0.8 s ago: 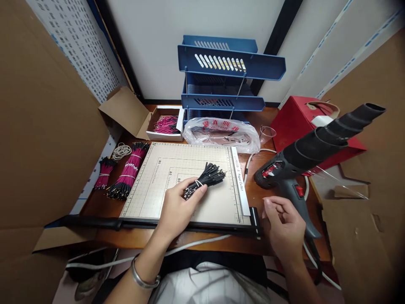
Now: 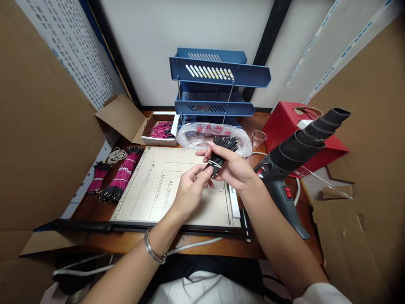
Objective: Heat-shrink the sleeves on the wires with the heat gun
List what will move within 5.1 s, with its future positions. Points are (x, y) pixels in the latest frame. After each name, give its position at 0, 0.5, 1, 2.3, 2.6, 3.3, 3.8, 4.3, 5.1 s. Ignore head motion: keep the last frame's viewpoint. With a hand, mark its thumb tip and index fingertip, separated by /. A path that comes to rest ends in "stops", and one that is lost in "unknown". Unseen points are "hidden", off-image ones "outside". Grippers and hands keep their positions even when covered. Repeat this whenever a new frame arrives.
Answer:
bundle of black wires: (219, 155) (218, 144) (220, 141) (213, 149) (213, 152) (213, 150) (214, 149) (215, 151) (227, 141)
white rubber band: (215, 164) (214, 159) (213, 154) (209, 163) (209, 166) (209, 164) (207, 164) (212, 165) (212, 191)
left hand: (214, 165)/(216, 171) (219, 150)/(219, 149) (218, 155)/(217, 156) (206, 163)/(215, 163) (212, 168)/(216, 172) (218, 169)/(202, 149) (214, 170)/(201, 159) (212, 169)/(208, 167) (209, 185)/(208, 189)
right hand: (207, 141)/(205, 156) (202, 134)/(199, 146) (206, 135)/(204, 144) (198, 141)/(204, 153) (197, 143)/(208, 156) unknown

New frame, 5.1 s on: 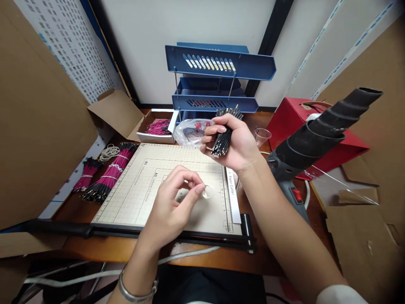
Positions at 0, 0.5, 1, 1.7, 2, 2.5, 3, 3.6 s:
bundle of black wires: (225, 133) (227, 127) (228, 125) (221, 129) (221, 128) (218, 130) (217, 130) (211, 138)
white rubber band: (206, 192) (194, 186) (190, 190) (113, 144) (112, 147) hidden hidden hidden
left hand: (203, 185)/(201, 189) (200, 185)/(193, 185) (196, 186)/(193, 183) (115, 146)/(110, 142) (115, 147)/(109, 142) (115, 149)/(112, 148) (117, 147)/(111, 149) (166, 145)/(164, 149)
right hand: (207, 116)/(224, 131) (205, 127)/(217, 138) (207, 125)/(216, 133) (198, 131)/(206, 135) (198, 131)/(208, 136) (195, 133)/(209, 140) (195, 134)/(210, 142) (190, 134)/(191, 142)

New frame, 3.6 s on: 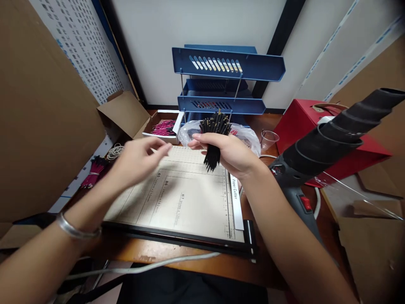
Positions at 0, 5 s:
right hand: (192, 136)/(194, 144) (196, 158)/(202, 165)

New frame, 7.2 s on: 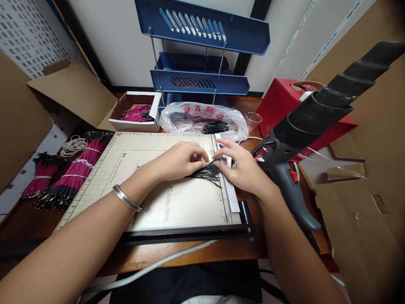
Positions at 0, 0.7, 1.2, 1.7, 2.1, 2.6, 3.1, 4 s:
single black wire: (209, 163) (210, 165) (209, 165) (207, 163) (208, 156) stops
left hand: (206, 164)/(208, 164) (205, 164)/(206, 166) (206, 164)/(206, 166) (204, 157)/(202, 159) (210, 159)/(211, 161) (212, 156)/(211, 164) (211, 155)/(211, 160) (206, 161)/(208, 162)
right hand: (218, 163)/(214, 162) (219, 164)/(215, 166) (217, 165)/(216, 168) (216, 163)/(214, 164) (216, 157)/(214, 159) stops

